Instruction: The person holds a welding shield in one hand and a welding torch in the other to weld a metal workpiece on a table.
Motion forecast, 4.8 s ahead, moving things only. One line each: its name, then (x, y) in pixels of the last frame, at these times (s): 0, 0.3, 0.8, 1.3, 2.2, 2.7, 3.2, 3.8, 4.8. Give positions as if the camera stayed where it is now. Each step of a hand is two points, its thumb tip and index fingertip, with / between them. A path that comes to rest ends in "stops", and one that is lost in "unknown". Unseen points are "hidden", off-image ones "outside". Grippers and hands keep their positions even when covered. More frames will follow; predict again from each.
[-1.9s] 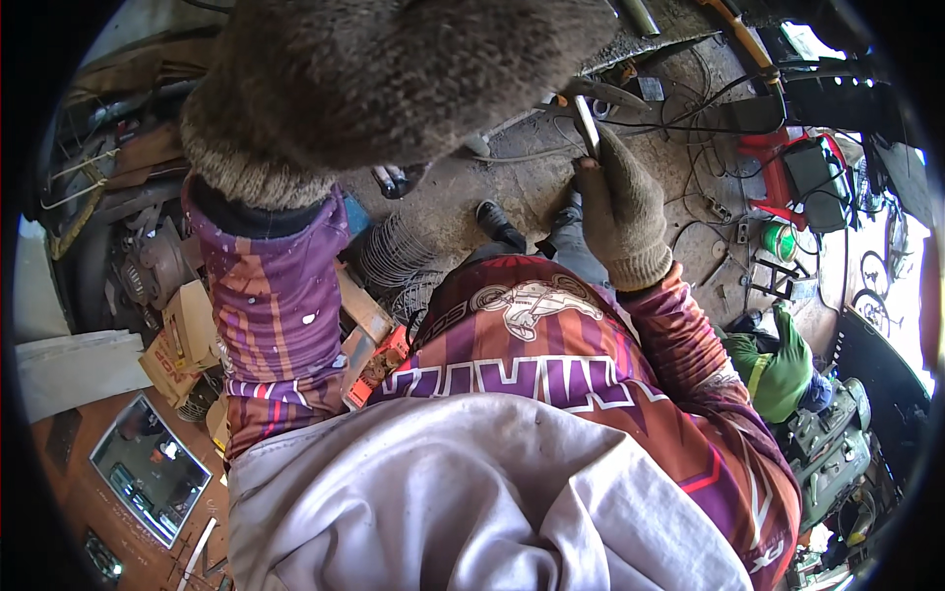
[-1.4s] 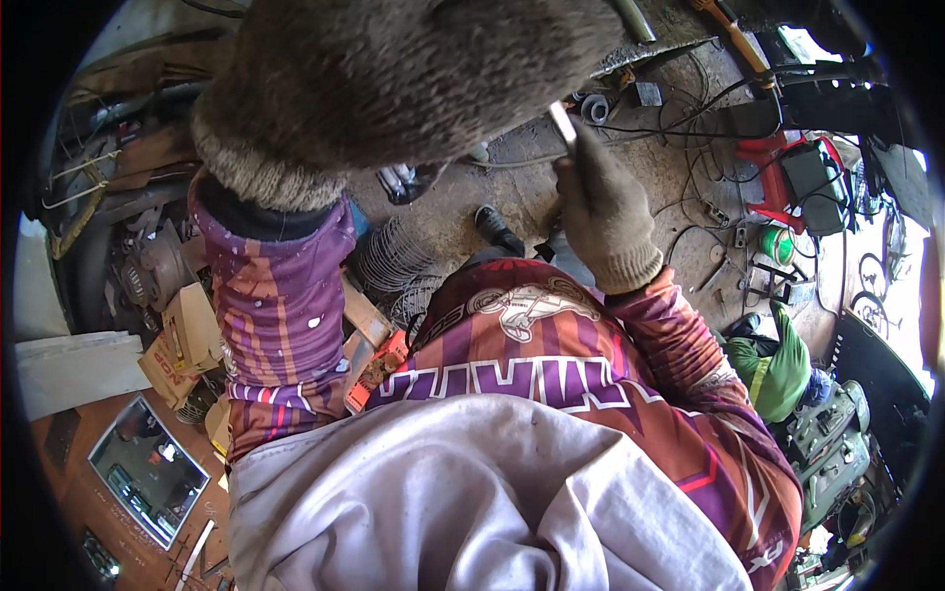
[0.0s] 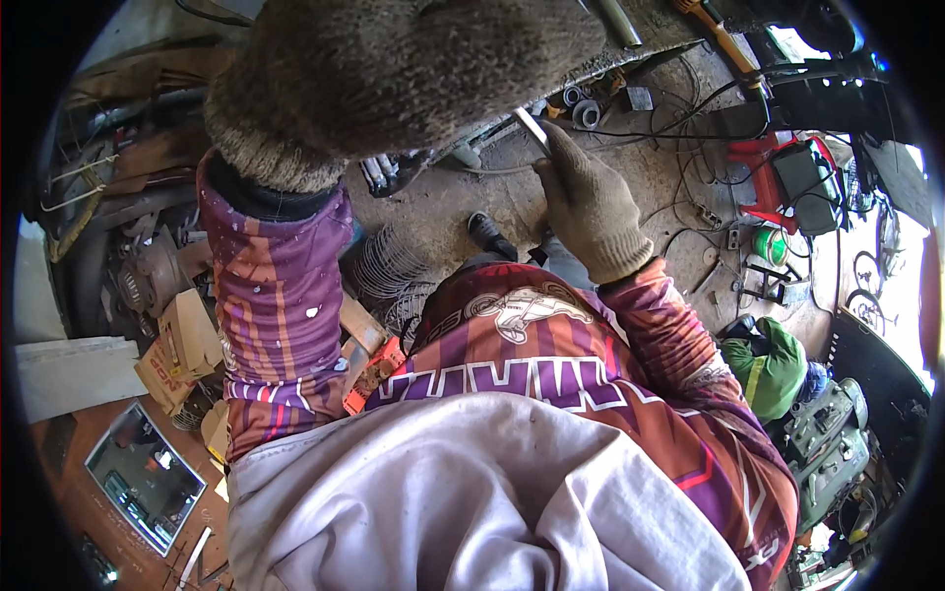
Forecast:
chipping hammer with metal handle: (529, 124) (564, 133) (550, 115) (558, 125) (549, 113) (525, 123) (514, 118) (534, 111) (543, 108)
curved welded wire rack: (396, 168) (554, 34) (535, 39) (567, 14) (553, 26) (507, 49) (509, 53) (503, 53) hidden
left hand: (338, 116)/(330, 54) (362, 110)/(360, 45) (389, 120)/(394, 51) (406, 139)/(413, 64) (490, 161)/(498, 89) (457, 274)/(433, 236) (450, 282)/(430, 246) (413, 256)/(399, 220) unknown
right hand: (543, 167)/(546, 125) (554, 165)/(561, 123) (546, 171)/(553, 131) (550, 168)/(558, 125) (556, 167)/(564, 119) (544, 179)/(557, 131) (530, 179)/(540, 135) (533, 175)/(548, 129) (564, 156)/(572, 115)

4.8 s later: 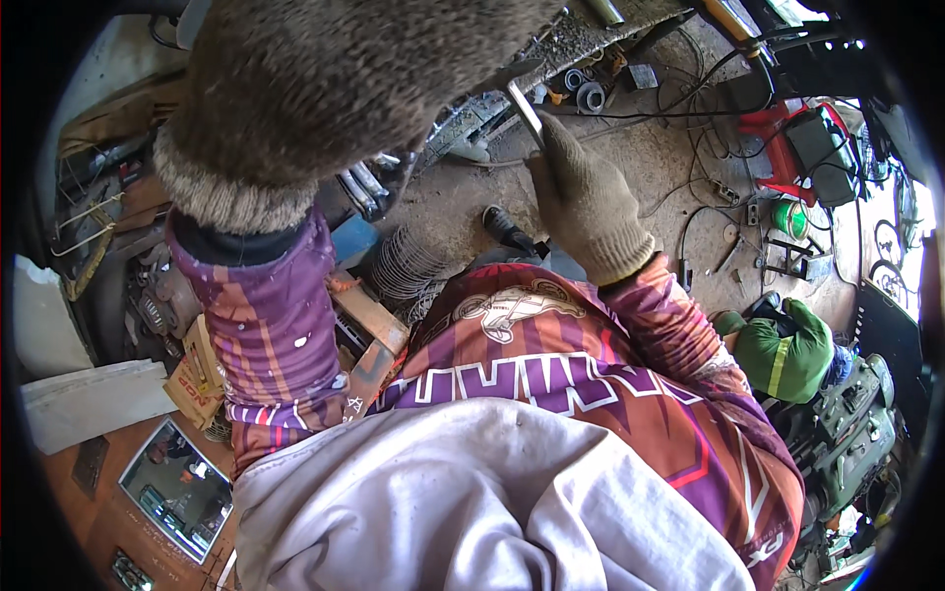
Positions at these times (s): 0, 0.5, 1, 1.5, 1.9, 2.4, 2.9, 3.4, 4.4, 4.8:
chipping hammer with metal handle: (521, 106) (512, 111) (516, 122) (527, 119) (522, 105) (553, 82) (549, 77) (558, 75) (549, 98) (547, 93)
right hand: (550, 154)/(553, 109) (542, 167)/(547, 117) (534, 178)/(539, 125) (541, 167)/(545, 115) (541, 160)/(546, 115) (569, 123)/(566, 91) (566, 120)/(561, 89) (557, 129)/(553, 93) (566, 139)/(567, 97) (567, 137)/(572, 98)

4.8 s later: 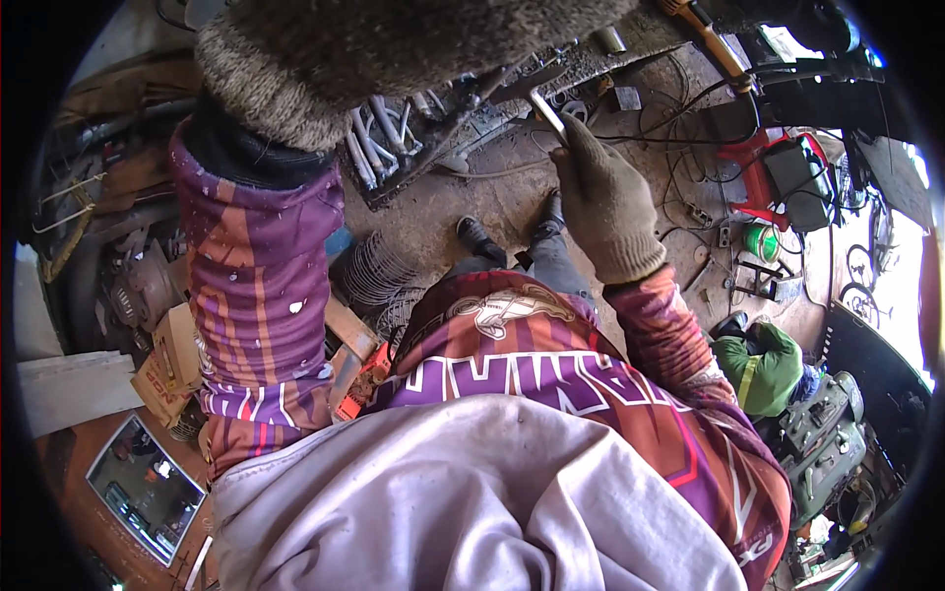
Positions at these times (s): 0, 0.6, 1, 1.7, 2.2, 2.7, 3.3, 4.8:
chipping hammer with metal handle: (546, 111) (570, 103) (551, 110) (578, 90) (566, 103) (608, 82) (549, 124) (514, 109)
right hand: (560, 156)/(569, 119) (557, 156)/(566, 119) (554, 157)/(564, 120) (572, 141)/(586, 100) (560, 148)/(568, 106) (602, 130)/(605, 100) (555, 169)/(560, 132) (539, 154)/(547, 108)

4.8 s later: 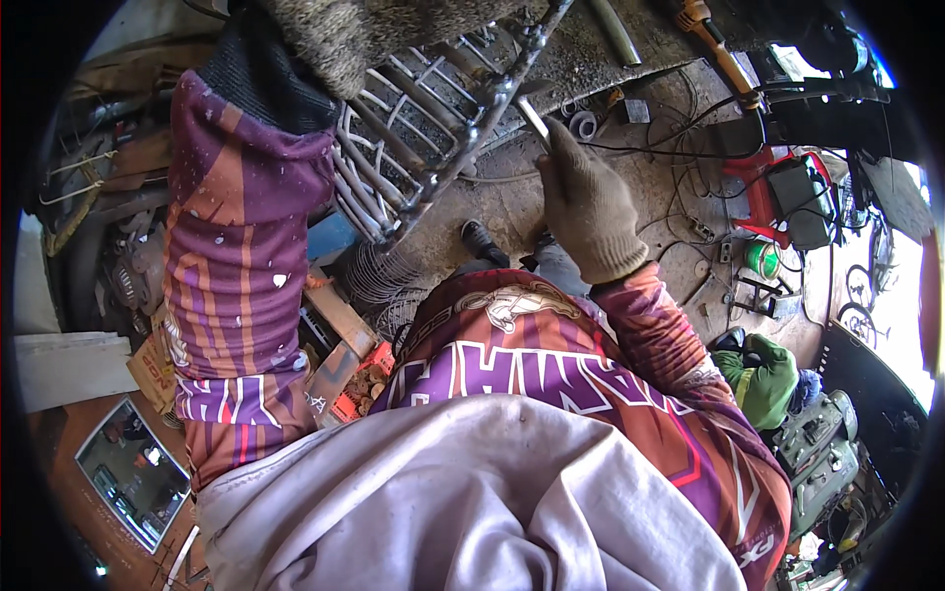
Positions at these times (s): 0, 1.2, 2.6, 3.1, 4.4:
chipping hammer with metal handle: (532, 115) (537, 100) (544, 97) (535, 99) (545, 96)

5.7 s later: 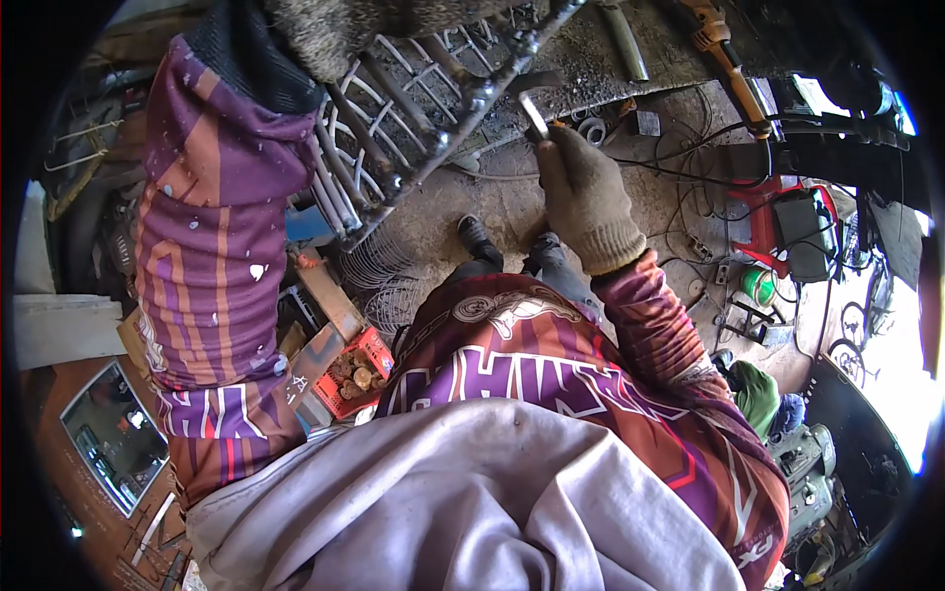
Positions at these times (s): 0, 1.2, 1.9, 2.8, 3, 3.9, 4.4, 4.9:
chipping hammer with metal handle: (532, 112) (548, 120) (543, 115) (626, 37) (616, 20) (598, 5) (617, 11) (652, 134)
curved welded wire rack: (411, 106) (411, 101) (411, 101) (373, 110) (366, 101) (361, 107) (343, 133) (411, 112)
left hand: outside (547, 12)/outside (542, 31)/(520, 16) (538, 8)/outside (533, 5)/outside outside (293, 4)/outside (320, 181)/(300, 146)
right hand: (543, 150)/(546, 142) (551, 159)/(553, 145) (547, 151)/(551, 142) (630, 75)/(633, 57) (622, 59)/(629, 37) (587, 16)/outside (615, 39)/(618, 11) (639, 181)/(633, 143)

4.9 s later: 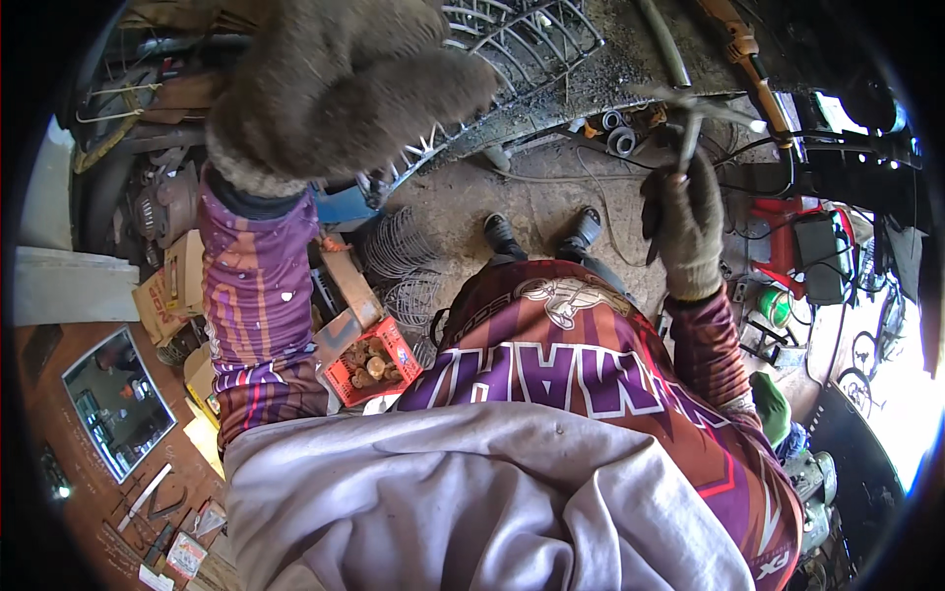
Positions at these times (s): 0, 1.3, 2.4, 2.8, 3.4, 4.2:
chipping hammer with metal handle: (690, 136) (560, 122) (573, 132) (574, 122) (551, 118) (543, 137)
left hand: (420, 99)/(408, 68) (436, 149)/(426, 111) (439, 146)/(460, 104) (437, 142)/(481, 94) (398, 166)/(435, 89) (387, 146)/(410, 58)
right hand: (676, 176)/(672, 143) (565, 168)/(562, 149) (562, 162)/(568, 142) (569, 160)/(575, 139) (563, 160)/(567, 140) (547, 170)/(548, 140)

